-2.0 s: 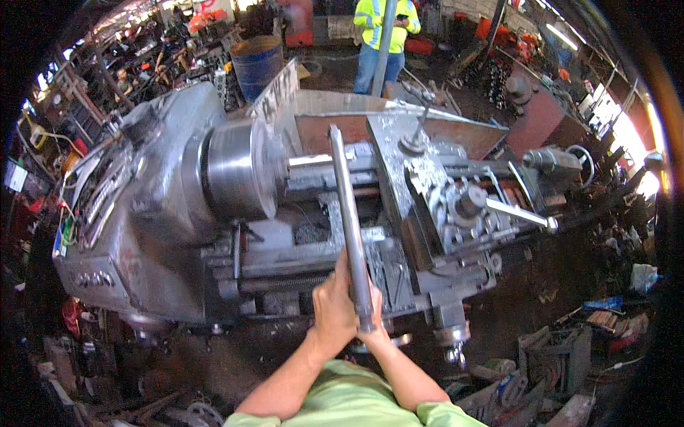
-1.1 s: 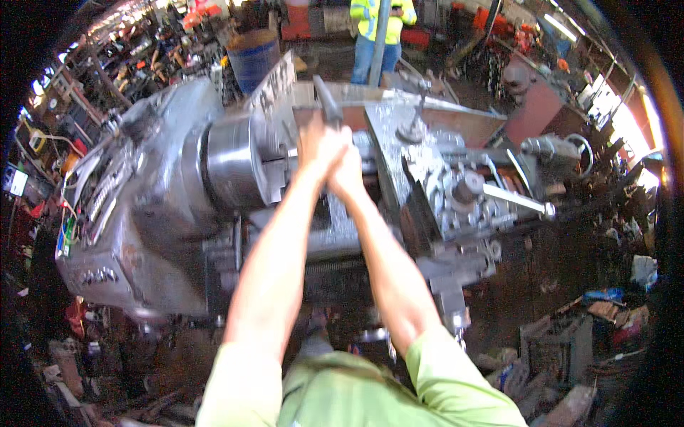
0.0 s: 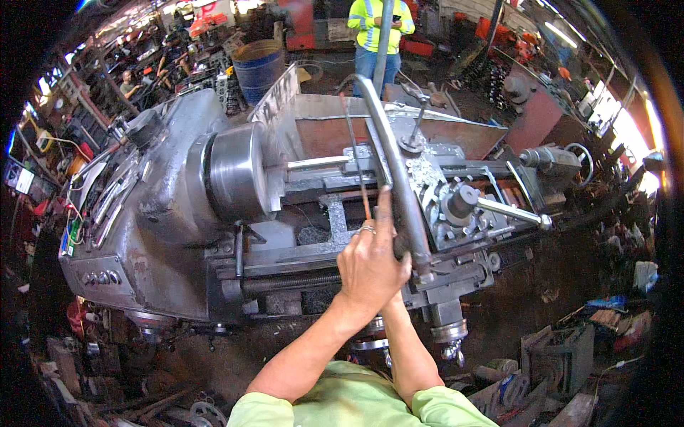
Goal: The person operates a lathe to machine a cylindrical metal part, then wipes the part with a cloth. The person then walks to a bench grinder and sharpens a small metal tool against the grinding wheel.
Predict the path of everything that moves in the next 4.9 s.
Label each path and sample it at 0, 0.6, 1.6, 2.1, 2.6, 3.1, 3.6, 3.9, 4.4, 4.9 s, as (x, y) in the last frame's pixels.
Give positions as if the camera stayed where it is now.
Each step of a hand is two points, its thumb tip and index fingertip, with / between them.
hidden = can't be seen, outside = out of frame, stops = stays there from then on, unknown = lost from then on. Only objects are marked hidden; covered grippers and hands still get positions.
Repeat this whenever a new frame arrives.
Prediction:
metal-frame hacksaw: (394, 165) (355, 178) (340, 207) (341, 179) (340, 120) (365, 203) (356, 228) (337, 233) (320, 222) (316, 207)
left hand: (397, 252)/(377, 188) (375, 245)/(347, 193) (362, 265)/(337, 219) (359, 233)/(337, 193) (352, 155)/(330, 125) (359, 101)/(360, 98) (381, 141)/(361, 144) (371, 137)/(371, 141) (369, 134)/(359, 131) (365, 138)/(358, 128)
right hand: (359, 251)/(361, 239) (341, 248)/(352, 239) (347, 263)/(352, 241) (329, 243)/(342, 216) (322, 163)/(335, 157) (360, 286)/(372, 260) (344, 297)/(361, 267) (336, 303)/(358, 266) (334, 316)/(352, 266) (339, 310)/(349, 273)

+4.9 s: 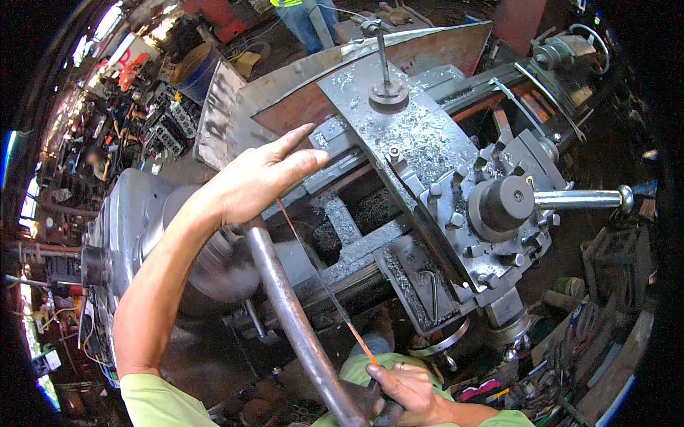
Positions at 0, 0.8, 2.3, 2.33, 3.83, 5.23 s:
metal-frame hacksaw: (291, 315) (291, 310) (281, 308) (284, 313) (277, 287) (269, 286)
left hand: (315, 158)/(305, 131) (321, 155)/(305, 129) (307, 148)/(294, 120) (309, 149)/(295, 119) (304, 142)/(297, 117) (302, 134)/(291, 114)
right hand: (373, 395)/(369, 366) (373, 396)/(372, 365) (355, 391)/(353, 352) (357, 392)/(356, 354) (354, 380)/(352, 342) (350, 382)/(347, 341)

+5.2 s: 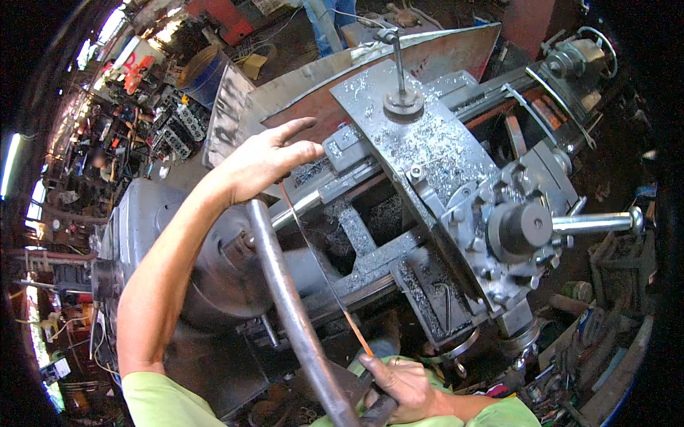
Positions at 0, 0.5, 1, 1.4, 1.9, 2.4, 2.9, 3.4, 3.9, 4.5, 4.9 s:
metal-frame hacksaw: (290, 305) (304, 322) (283, 284) (309, 336) (282, 281) (308, 331) (290, 291) (305, 326) (294, 313) (296, 310) (293, 299)
left hand: (320, 150)/(306, 126) (329, 164)/(321, 131) (315, 138)/(306, 114) (335, 174)/(323, 135) (313, 139)/(306, 115) (340, 178)/(324, 138) (319, 149)/(309, 120) (336, 178)/(318, 136) (324, 158)/(314, 123) (323, 164)/(315, 129) (322, 155)/(311, 122)
right hand: (367, 394)/(366, 356) (378, 406)/(377, 373) (358, 380)/(357, 343) (379, 411)/(379, 382) (361, 377)/(357, 340) (381, 407)/(381, 377) (362, 385)/(362, 346) (383, 405)/(379, 377) (371, 399)/(371, 360) (372, 398)/(372, 364) (371, 390)/(369, 354)

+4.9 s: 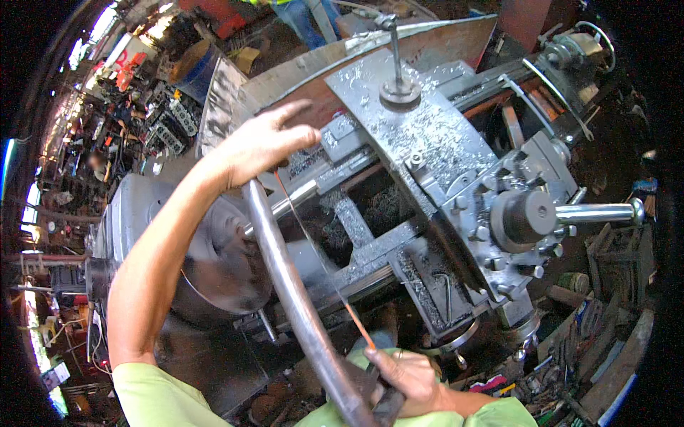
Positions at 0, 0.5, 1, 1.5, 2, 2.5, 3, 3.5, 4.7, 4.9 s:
metal-frame hacksaw: (291, 292) (300, 312) (290, 303) (296, 308) (287, 303) (296, 304) (290, 316) (295, 302) (273, 275) (285, 272)
left hand: (318, 143)/(306, 111) (329, 159)/(314, 123) (319, 147)/(305, 117) (326, 159)/(309, 121) (314, 145)/(302, 112) (323, 152)/(309, 117) (320, 153)/(307, 117) (318, 148)/(306, 113) (304, 131)/(293, 109) (313, 133)/(299, 105)
right hand: (372, 384)/(370, 348) (385, 397)/(381, 367) (370, 390)/(369, 353) (378, 400)/(377, 367) (372, 395)/(370, 357) (381, 393)/(378, 361) (373, 401)/(372, 364) (380, 391)/(376, 358) (359, 375)/(355, 335) (364, 385)/(362, 343)

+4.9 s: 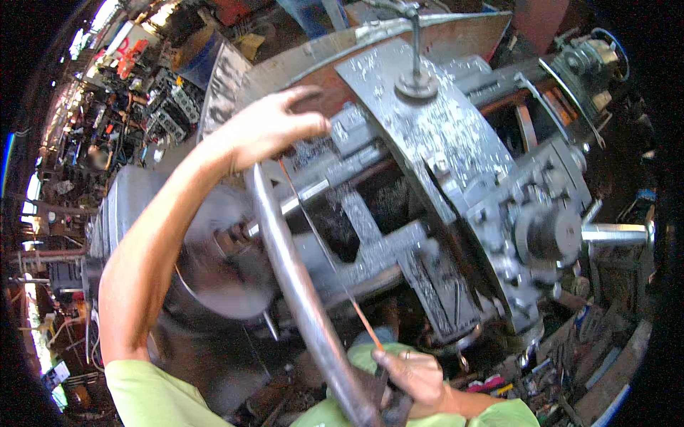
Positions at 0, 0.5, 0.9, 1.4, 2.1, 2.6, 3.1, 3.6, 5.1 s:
metal-frame hacksaw: (294, 280) (305, 326) (293, 292) (308, 329) (311, 339) (303, 303) (311, 340) (286, 279) (312, 333)
left hand: (326, 126)/(310, 95) (335, 151)/(322, 109) (326, 135)/(319, 97) (342, 159)/(324, 112) (341, 166)/(323, 114) (336, 148)/(324, 111) (344, 170)/(325, 121) (319, 125)/(312, 91) (343, 163)/(324, 119)
right hand: (372, 393)/(373, 353) (387, 410)/(388, 381) (377, 391)/(376, 356) (386, 415)/(391, 381) (392, 413)/(393, 383) (387, 401)/(389, 365) (386, 417)/(388, 386) (371, 385)/(373, 348) (392, 415)/(396, 383)

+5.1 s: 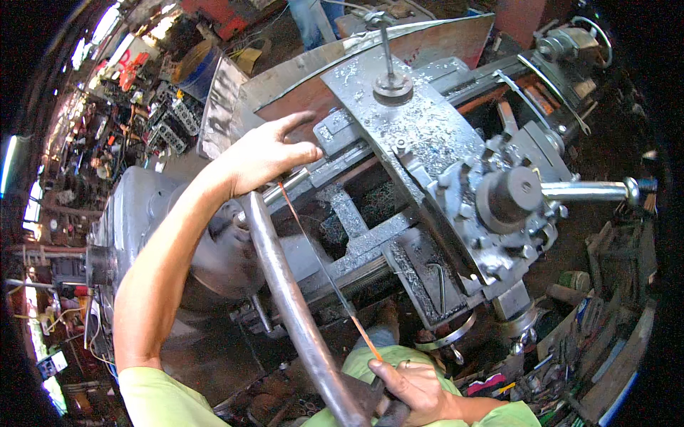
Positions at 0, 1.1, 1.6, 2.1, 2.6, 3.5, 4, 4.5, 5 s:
metal-frame hacksaw: (291, 303) (273, 276) (286, 309) (265, 250) (294, 310) (290, 314) (271, 254) (288, 298) (271, 261)
left hand: (318, 153)/(306, 119) (305, 136)/(302, 106) (316, 155)/(307, 124) (301, 126)/(298, 102) (315, 154)/(306, 118) (314, 155)/(313, 119) (304, 125)/(300, 103) (321, 154)/(314, 123) (304, 131)/(304, 110)
right hand: (375, 398)/(374, 359) (367, 378)/(361, 337) (371, 403)/(374, 361) (352, 367)/(349, 319) (374, 403)/(374, 363) (369, 409)/(376, 363) (353, 375)/(353, 322) (374, 402)/(375, 360) (354, 378)/(353, 326)

